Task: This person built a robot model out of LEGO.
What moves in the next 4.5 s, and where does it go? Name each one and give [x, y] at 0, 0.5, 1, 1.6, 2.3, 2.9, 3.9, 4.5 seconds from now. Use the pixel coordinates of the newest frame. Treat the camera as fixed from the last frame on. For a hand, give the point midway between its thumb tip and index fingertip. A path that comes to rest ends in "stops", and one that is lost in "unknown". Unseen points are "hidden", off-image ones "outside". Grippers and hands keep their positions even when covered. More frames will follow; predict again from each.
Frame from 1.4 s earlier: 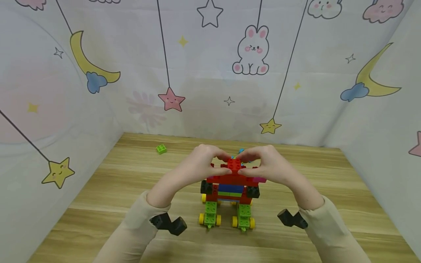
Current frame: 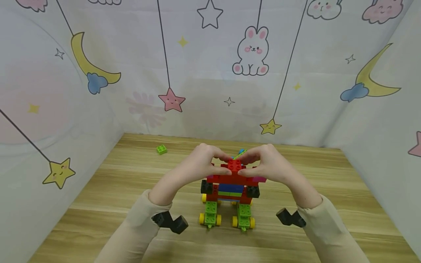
left hand: [229, 166] [228, 165] [228, 166] [228, 167] [229, 168] [229, 169] [194, 128] [166, 133]

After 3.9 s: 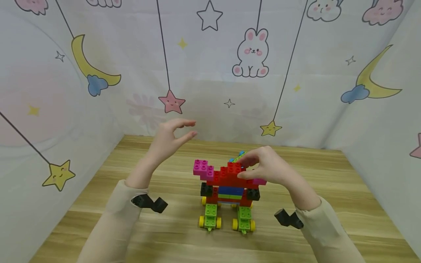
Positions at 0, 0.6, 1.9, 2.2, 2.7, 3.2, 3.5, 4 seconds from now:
small lime green square brick: [162, 151] [162, 151] [162, 150] [162, 150] [162, 150] [162, 145] [168, 137] [190, 127]
left hand: [194, 130] [166, 135] [159, 148] [159, 149] [159, 150] [160, 145] [166, 137] [188, 130]

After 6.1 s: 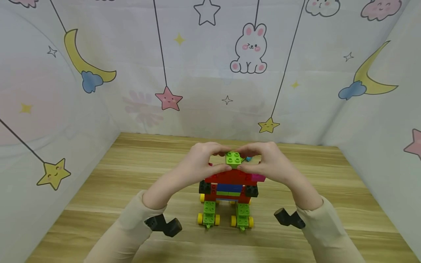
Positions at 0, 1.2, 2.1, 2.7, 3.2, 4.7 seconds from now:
right hand: [233, 159] [233, 162] [233, 162] [233, 163] [233, 164] [253, 138]

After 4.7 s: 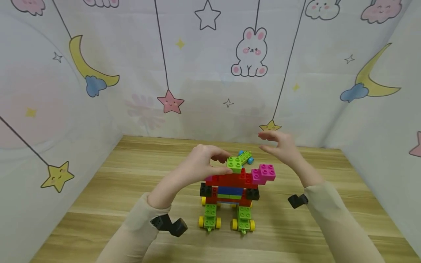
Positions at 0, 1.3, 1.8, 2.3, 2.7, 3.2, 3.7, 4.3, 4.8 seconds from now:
right hand: [254, 141] [239, 157] [237, 158] [239, 158] [241, 158] [238, 158] [235, 160] [237, 161] [238, 162]

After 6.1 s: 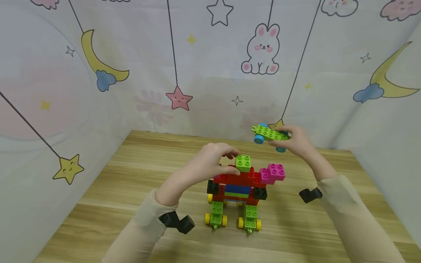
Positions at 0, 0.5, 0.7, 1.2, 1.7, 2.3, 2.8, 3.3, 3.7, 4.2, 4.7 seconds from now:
green car base with blue wheels: [271, 135] [261, 132] [254, 138] [248, 151] [245, 154] [244, 155] [244, 156] [243, 156] [243, 156] [243, 157] hidden
left hand: [237, 163] [229, 140] [228, 136] [231, 147] [229, 150] [228, 151] stops
right hand: [266, 137] [255, 135] [249, 142] [242, 153] [240, 156] stops

